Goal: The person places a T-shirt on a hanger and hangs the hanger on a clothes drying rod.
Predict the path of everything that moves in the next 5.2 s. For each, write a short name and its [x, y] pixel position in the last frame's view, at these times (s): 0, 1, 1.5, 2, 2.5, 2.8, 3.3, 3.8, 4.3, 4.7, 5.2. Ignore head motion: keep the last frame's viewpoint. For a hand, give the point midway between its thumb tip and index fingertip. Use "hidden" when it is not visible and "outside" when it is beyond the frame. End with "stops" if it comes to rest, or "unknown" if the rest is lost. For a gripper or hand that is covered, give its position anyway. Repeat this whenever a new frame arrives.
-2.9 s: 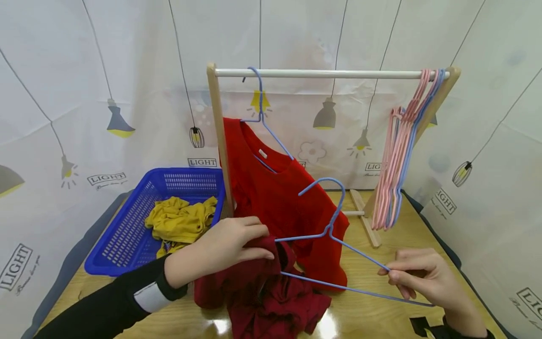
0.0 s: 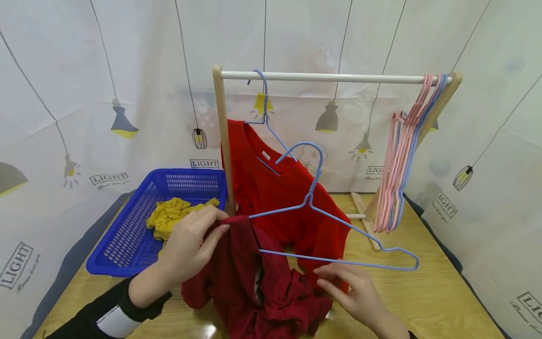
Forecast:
blue wire hanger: [307, 218] [305, 215] [296, 208] [291, 202] [284, 202] [280, 200] [273, 201] [275, 211] [271, 212] [264, 205] [254, 200]
left hand: [231, 223] [231, 222] [226, 219] [226, 216] [221, 217] [218, 218] [214, 221] [219, 222] [224, 223] [218, 220] [209, 217]
right hand: [315, 270] [279, 273] [316, 257] [314, 259] [317, 268] [323, 259] [327, 259] [333, 257] [336, 254] [336, 254] [343, 251]

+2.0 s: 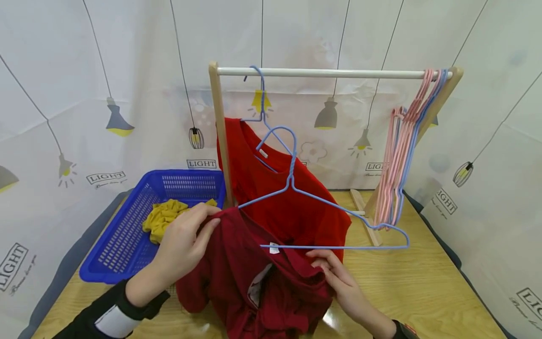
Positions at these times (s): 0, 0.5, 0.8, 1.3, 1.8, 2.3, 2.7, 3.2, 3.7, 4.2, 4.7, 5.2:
blue wire hanger: [290, 201] [282, 201] [278, 199] [272, 200] [273, 210] [269, 211] [262, 203] [251, 199] [242, 204] [235, 208] [233, 211] [239, 214]
left hand: [223, 215] [218, 217] [215, 217] [211, 220] [216, 221] [221, 222] [216, 219] [207, 216] [196, 219] [191, 223] [186, 224] [190, 226]
right hand: [313, 257] [316, 266] [322, 258] [326, 258] [332, 255] [335, 252] [335, 252] [342, 249] [351, 249] [355, 249] stops

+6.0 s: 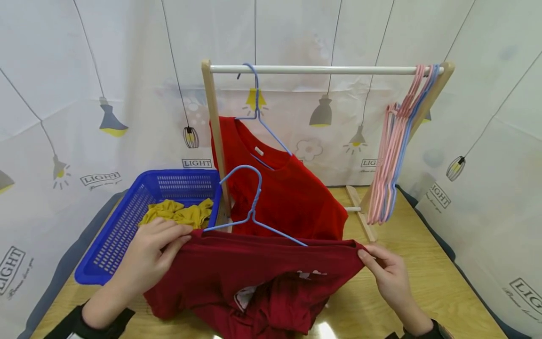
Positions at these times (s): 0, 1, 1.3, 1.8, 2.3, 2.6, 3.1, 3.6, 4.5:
dark red printed T-shirt: [252, 281] [255, 282] [256, 282] [257, 283] [258, 284] [258, 284] [259, 285] [266, 284] [286, 278]
blue wire hanger: [252, 222] [264, 224] [263, 224] [264, 221] [265, 221] [265, 221] [268, 223] [281, 220] [315, 209]
left hand: [197, 233] [207, 235] [207, 234] [210, 233] [211, 232] [211, 232] [214, 233] [209, 229] [191, 226]
right hand: [353, 248] [343, 248] [342, 247] [338, 245] [331, 247] [326, 247] [325, 248] [336, 243] [365, 234]

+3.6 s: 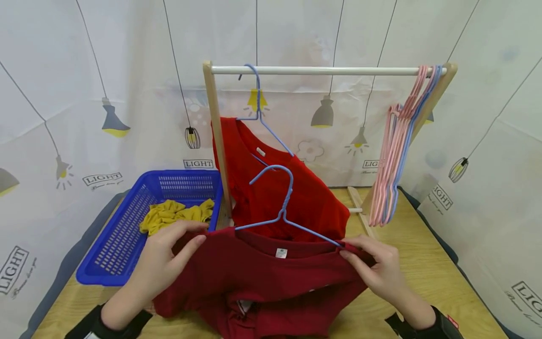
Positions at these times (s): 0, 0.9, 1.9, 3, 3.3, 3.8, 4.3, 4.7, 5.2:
dark red printed T-shirt: [267, 285] [287, 279] [284, 276] [285, 281] [278, 278] [274, 271] [281, 276] [283, 279] [300, 288]
blue wire hanger: [282, 221] [316, 210] [322, 208] [286, 214] [269, 205] [245, 192] [258, 200] [272, 206] [309, 222]
left hand: [210, 230] [192, 227] [190, 238] [220, 230] [206, 225] [190, 220] [199, 226] [208, 226] [242, 232]
right hand: [338, 244] [366, 235] [371, 232] [345, 236] [349, 241] [378, 245] [397, 248] [403, 239] [377, 262]

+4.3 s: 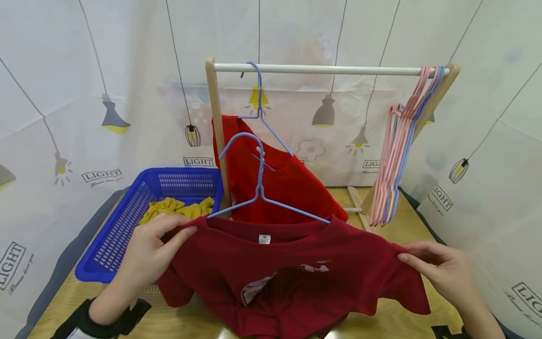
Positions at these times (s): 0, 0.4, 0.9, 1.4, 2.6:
dark red printed T-shirt: [281, 275] [284, 278] [301, 287] [339, 293] [378, 292]
blue wire hanger: [259, 199] [272, 205] [310, 222] [347, 224] [389, 225]
bright red T-shirt: [276, 183] [276, 183] [276, 183] [276, 183] [259, 187]
left hand: [200, 224] [208, 225] [243, 231] [283, 216] [313, 200]
right hand: [397, 248] [404, 239] [377, 262] [415, 265] [467, 268]

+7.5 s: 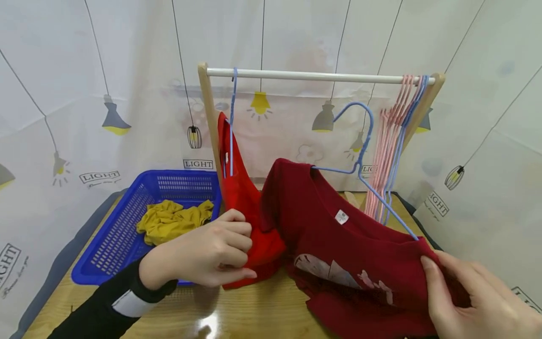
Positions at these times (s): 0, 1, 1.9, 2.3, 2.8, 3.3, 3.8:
dark red printed T-shirt: hidden [317, 213] [304, 201] [297, 201] [305, 207] [323, 214] [323, 214]
blue wire hanger: hidden [321, 121] [294, 122] [291, 126] [294, 127] stops
bright red T-shirt: [243, 198] [245, 197] [247, 195] [248, 195] [250, 196] [252, 195] [262, 198]
blue wire hanger: [231, 125] [241, 125] [244, 125] [244, 125] [247, 125] [248, 125] [253, 125]
left hand: [243, 268] [279, 260] [289, 252] [288, 252] [288, 252] [291, 253] [283, 257]

